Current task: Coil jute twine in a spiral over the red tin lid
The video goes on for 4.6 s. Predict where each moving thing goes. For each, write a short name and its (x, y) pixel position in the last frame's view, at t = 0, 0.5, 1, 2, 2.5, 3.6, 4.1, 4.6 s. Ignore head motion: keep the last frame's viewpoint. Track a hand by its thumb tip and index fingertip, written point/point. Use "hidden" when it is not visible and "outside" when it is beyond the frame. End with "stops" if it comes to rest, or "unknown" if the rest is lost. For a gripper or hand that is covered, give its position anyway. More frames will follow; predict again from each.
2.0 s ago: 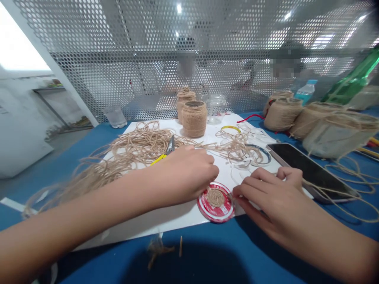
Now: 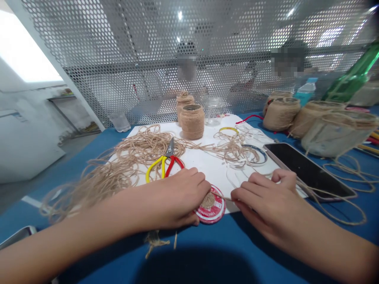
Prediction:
red tin lid: (209, 204) (209, 202) (211, 201) (215, 192) (215, 192) (213, 197) (214, 193) (214, 193)
jute twine strand: (230, 200) (228, 202) (226, 207) (232, 189) (231, 195) (231, 191) (233, 194) (233, 195)
left hand: (201, 214)/(202, 203) (203, 215)/(202, 207) (209, 214)/(201, 201) (224, 208)/(217, 187) (225, 210)/(217, 192) (217, 220)/(206, 193) (219, 211)/(208, 193) (222, 211)/(213, 196)
right hand: (242, 199)/(243, 208) (243, 201)/(242, 211) (240, 210)/(239, 218) (247, 191)/(236, 191) (245, 202)/(238, 204) (248, 197)/(235, 196) (249, 207)/(237, 203) (248, 204)/(240, 204)

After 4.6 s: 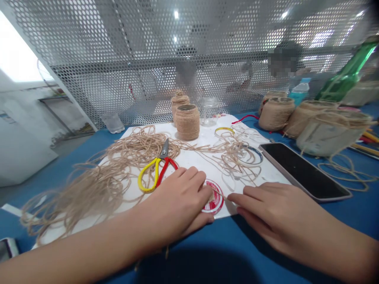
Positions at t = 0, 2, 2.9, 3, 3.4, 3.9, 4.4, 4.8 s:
red tin lid: (208, 197) (201, 198) (188, 197) stops
jute twine strand: (228, 198) hidden (233, 196) (233, 196) (234, 198) (237, 205) (251, 186) (255, 165)
left hand: (215, 217)/(207, 200) (206, 219)/(211, 177) (191, 178)/(180, 183) (184, 175)/(176, 180) (188, 189)/(184, 195) (186, 190)/(186, 198) (184, 190)/(185, 198) (181, 189)/(184, 197)

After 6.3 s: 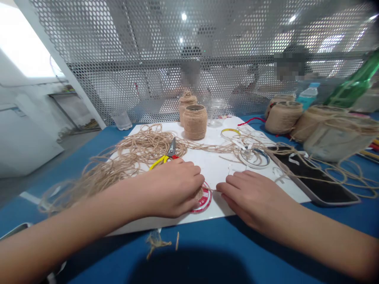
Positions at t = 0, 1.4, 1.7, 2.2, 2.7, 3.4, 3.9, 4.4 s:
red tin lid: (197, 196) (197, 200) (197, 200) (197, 201) (200, 202) (204, 202) (198, 200) (201, 201)
jute twine strand: (217, 190) (222, 190) (222, 189) (222, 190) (221, 197) stops
left hand: (199, 197)/(192, 194) (196, 192)/(192, 197) (198, 193)/(193, 199) (195, 218)/(212, 185) (211, 229)/(193, 189) (217, 196)/(191, 185) (202, 173)/(188, 181) (203, 187)/(197, 192)
right hand: (227, 194)/(223, 196) (236, 194)/(229, 194) (235, 193)/(225, 191) (236, 196)/(227, 196) (233, 204)/(226, 204) (235, 206)/(232, 208) (233, 202)/(233, 206) (234, 203)/(234, 205)

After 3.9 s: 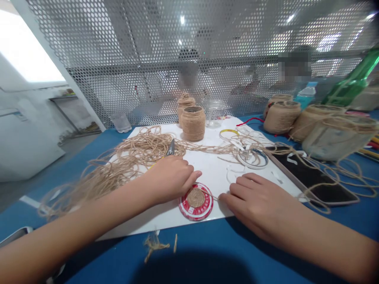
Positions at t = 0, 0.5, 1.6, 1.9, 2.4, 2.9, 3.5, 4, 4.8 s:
red tin lid: (196, 201) (199, 202) (201, 201) (203, 196) (200, 189) (201, 193) (201, 197) stops
jute twine strand: (218, 199) (219, 199) (221, 194) (221, 189) (221, 190) (222, 190) (222, 188) (222, 192) (223, 192)
left hand: (200, 174)/(186, 183) (201, 188)/(195, 194) (200, 215)/(207, 194) (213, 219)/(200, 186) (216, 206)/(192, 181) (197, 173)/(191, 177) (199, 182)/(195, 181) (203, 186)/(197, 192) (199, 220)/(216, 180)
right hand: (231, 204)/(231, 207) (232, 204)/(232, 206) (237, 198)/(229, 199) (235, 196)/(228, 194) (236, 198)/(233, 199) (239, 196)/(234, 199) (238, 195)/(230, 193) (239, 198)/(235, 200) (240, 198)/(233, 199)

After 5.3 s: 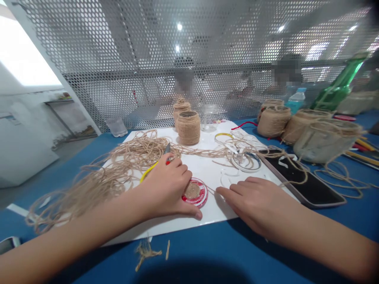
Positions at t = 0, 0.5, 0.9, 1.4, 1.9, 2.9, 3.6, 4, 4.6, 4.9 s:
red tin lid: (193, 193) (193, 192) (193, 192) (194, 193) (193, 194) (190, 204) (199, 217) (193, 227) (186, 229) (186, 228)
jute twine strand: (215, 192) (214, 194) (215, 195) (216, 193) (215, 193) (214, 201) (219, 203) (217, 204) stops
left hand: (203, 220)/(186, 185) (200, 186)/(191, 182) (192, 180)/(192, 185) (189, 186)/(193, 189) (189, 189)/(195, 191) (187, 213)/(202, 179) (204, 228)/(202, 191) (210, 245)/(197, 198) (191, 199)/(187, 199) (185, 189)/(184, 195)
right hand: (234, 201)/(222, 196) (231, 201)/(224, 199) (232, 203)/(222, 199) (233, 201)/(223, 196) (232, 203)/(222, 197) (232, 211)/(227, 207) (234, 210)/(225, 205) (234, 211)/(224, 204) (233, 209)/(223, 203) (232, 208)/(221, 201)

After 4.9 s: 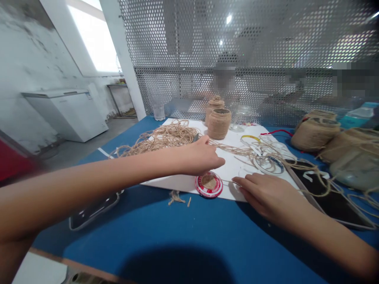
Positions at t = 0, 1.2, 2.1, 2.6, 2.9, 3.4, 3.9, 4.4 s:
red tin lid: (209, 185) (212, 185) (212, 186) (211, 184) (213, 185) (214, 186) (217, 184) (216, 187)
jute twine strand: (231, 181) (229, 187) (227, 195) (227, 195) (226, 194) (229, 187) stops
left hand: (211, 165)/(209, 169) (214, 178)/(208, 179) (212, 178)/(211, 181) (219, 163)/(223, 167) (205, 190)/(224, 175) (220, 206)/(216, 175) (213, 195)/(227, 177) (226, 191)/(223, 172)
right hand: (245, 188)/(236, 183) (242, 196)/(234, 193) (244, 203)/(231, 200) (243, 203)/(232, 200) (243, 201)/(232, 198) (247, 196)/(236, 193) stops

